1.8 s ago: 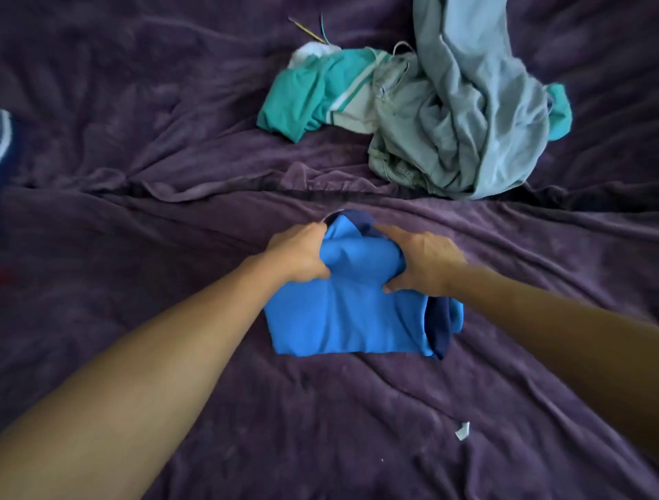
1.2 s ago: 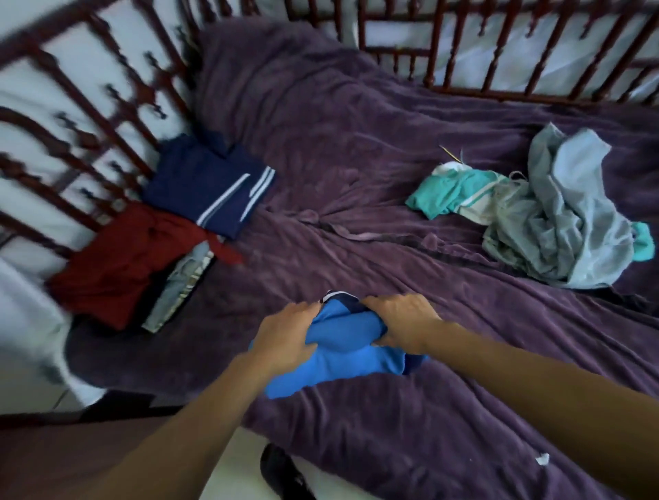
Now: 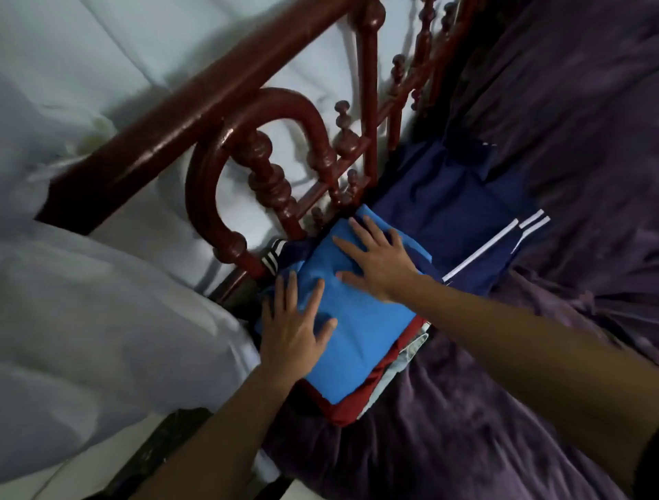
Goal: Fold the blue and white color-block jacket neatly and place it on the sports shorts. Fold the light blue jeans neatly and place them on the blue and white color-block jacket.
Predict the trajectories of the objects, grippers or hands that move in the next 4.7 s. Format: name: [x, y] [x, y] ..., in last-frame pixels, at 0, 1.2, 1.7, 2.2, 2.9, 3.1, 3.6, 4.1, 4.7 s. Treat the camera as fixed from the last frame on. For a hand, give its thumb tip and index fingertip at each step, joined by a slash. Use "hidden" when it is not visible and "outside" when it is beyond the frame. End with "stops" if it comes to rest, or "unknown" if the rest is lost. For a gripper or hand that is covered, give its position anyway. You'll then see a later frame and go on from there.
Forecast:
folded bright blue jacket with navy trim: [348, 309] [357, 299] stops
left hand: [333, 323]/[316, 284] [493, 421]/[495, 400] outside outside outside outside outside outside outside
right hand: [336, 274]/[335, 236] outside outside outside outside outside outside outside outside

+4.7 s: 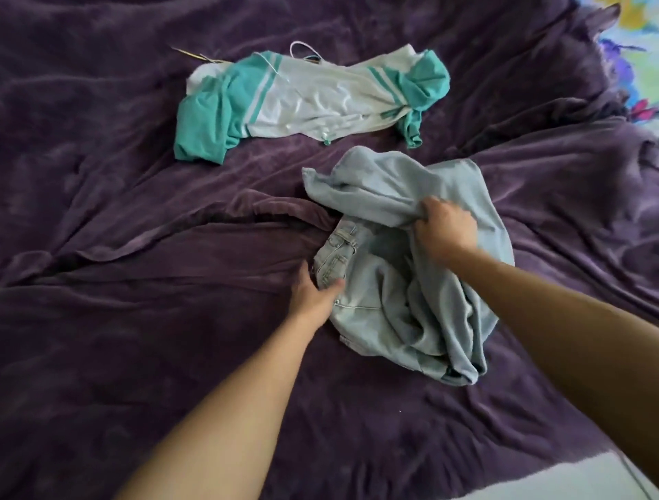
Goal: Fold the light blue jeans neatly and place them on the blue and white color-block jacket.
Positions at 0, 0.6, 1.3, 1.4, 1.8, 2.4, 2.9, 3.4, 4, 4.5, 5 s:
light blue jeans: [412, 273] [464, 313] [417, 371] [415, 374] [420, 418] hidden hidden hidden [345, 363] [312, 275] [314, 281]
left hand: [344, 281]/[307, 263] [318, 365]/[308, 352] [255, 475]/[241, 496] [260, 488]/[239, 498] outside unknown
right hand: [423, 220]/[425, 213] [511, 259]/[527, 218] [327, 279]/[337, 219] [321, 301]/[332, 247] [330, 272]/[341, 244] unknown

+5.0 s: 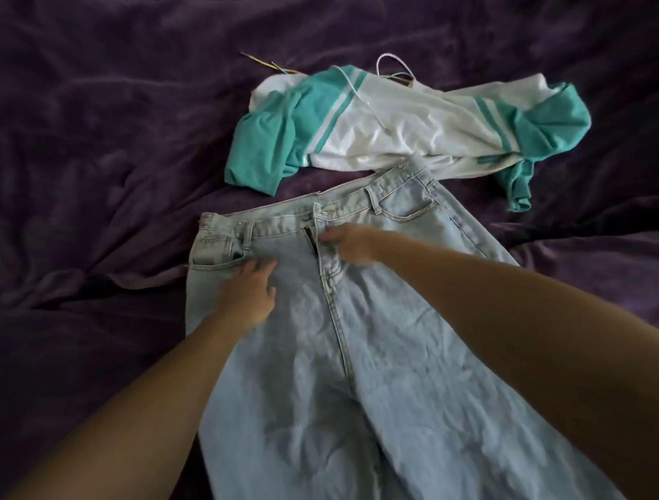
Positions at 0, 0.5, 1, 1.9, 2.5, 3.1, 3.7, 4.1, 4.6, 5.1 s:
light blue jeans: [355, 366] [372, 397] [383, 458] [323, 469] [321, 437] [314, 409] [293, 464] outside outside outside
left hand: [271, 284]/[271, 257] [387, 466]/[400, 432] outside outside outside outside outside outside outside outside
right hand: [344, 239]/[319, 234] [580, 411]/[600, 397] outside outside [285, 311]/[307, 285] [184, 290]/[204, 280] outside outside outside outside

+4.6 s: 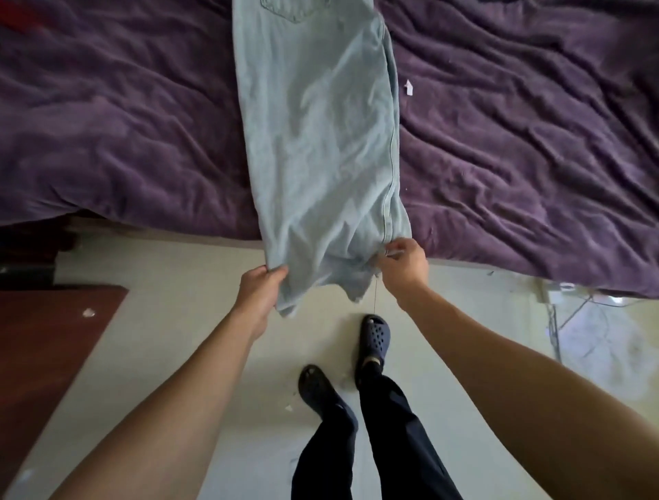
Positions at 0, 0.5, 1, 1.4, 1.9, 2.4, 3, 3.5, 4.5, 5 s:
light blue jeans: [321, 129] [322, 126] [326, 164] [323, 68] [320, 68] [315, 80] [316, 95] [316, 12] outside [311, 25]
left hand: [286, 270]/[289, 266] [313, 254]/[304, 248] [282, 315]/[254, 299] [236, 116]/[248, 128] [308, 176]/[289, 173] [279, 185]/[264, 175] [253, 162]/[285, 137] [268, 95]/[267, 93] [287, 82]/[284, 41] outside
right hand: [378, 259]/[385, 250] [362, 276]/[378, 283] [404, 333]/[419, 301] [406, 98]/[396, 101] [363, 158]/[374, 174] [376, 185]/[387, 192] [370, 199]/[392, 180] [413, 14]/[401, 20] [306, 50]/[322, 41] outside

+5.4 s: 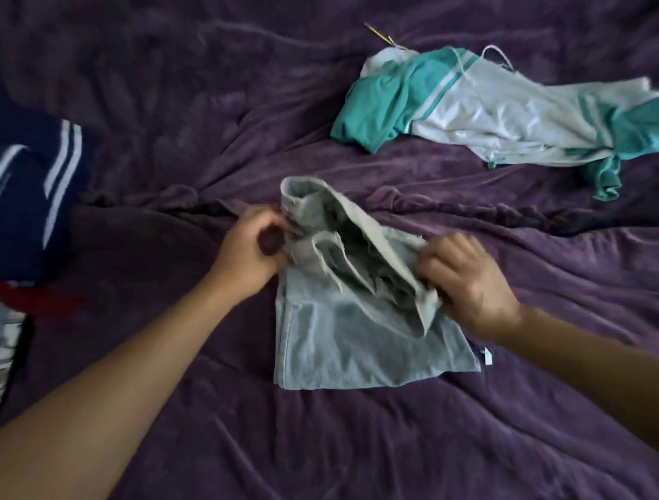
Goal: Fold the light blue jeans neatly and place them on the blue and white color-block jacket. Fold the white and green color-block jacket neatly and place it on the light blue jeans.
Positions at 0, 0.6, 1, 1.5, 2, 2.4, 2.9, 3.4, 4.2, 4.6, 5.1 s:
light blue jeans: [360, 299] [373, 337] [371, 337] [380, 385] [138, 330] outside outside [19, 169] stops
left hand: [299, 254]/[295, 232] [340, 354]/[322, 294] [333, 305]/[318, 286] [339, 395]/[328, 351] outside outside outside outside [368, 452]/[357, 403] [507, 359]/[486, 337] [501, 246]/[484, 233]
right hand: [423, 276]/[418, 270] [408, 307]/[407, 260] [401, 321]/[404, 272] [423, 398]/[415, 320] [109, 349]/[120, 274] outside outside outside outside outside outside

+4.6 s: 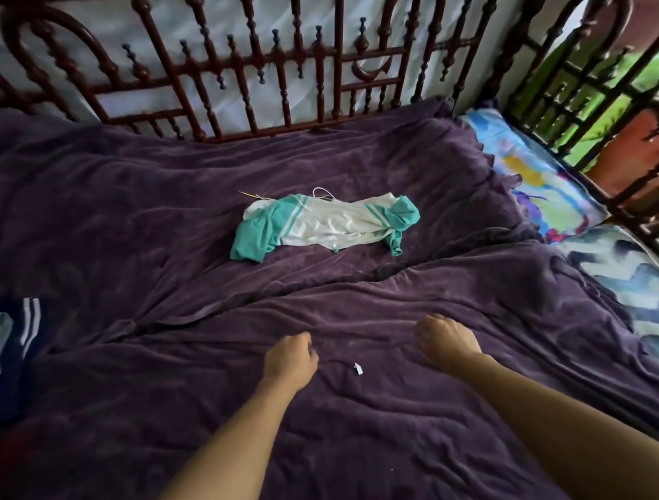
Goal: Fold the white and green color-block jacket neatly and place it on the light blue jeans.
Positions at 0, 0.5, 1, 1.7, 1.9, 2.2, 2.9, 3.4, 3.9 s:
white and green hooded jacket: [324, 224] [324, 224] [321, 227] [360, 322] [357, 321] [348, 323] [353, 359] [354, 359] [362, 332]
left hand: [315, 345]/[310, 340] [332, 296]/[325, 292] [335, 307]/[316, 299] [332, 281]/[325, 271] [394, 295]/[375, 284] [341, 318]/[343, 319] [333, 338]/[302, 329] [267, 401]/[265, 403] [266, 371]/[260, 365]
right hand: [413, 337]/[419, 327] [403, 246]/[406, 239] [376, 228]/[380, 206] [430, 366]/[430, 357] [451, 405]/[452, 397] [426, 333]/[425, 332] [434, 380]/[441, 374] [319, 298]/[336, 280] [326, 284]/[337, 267]

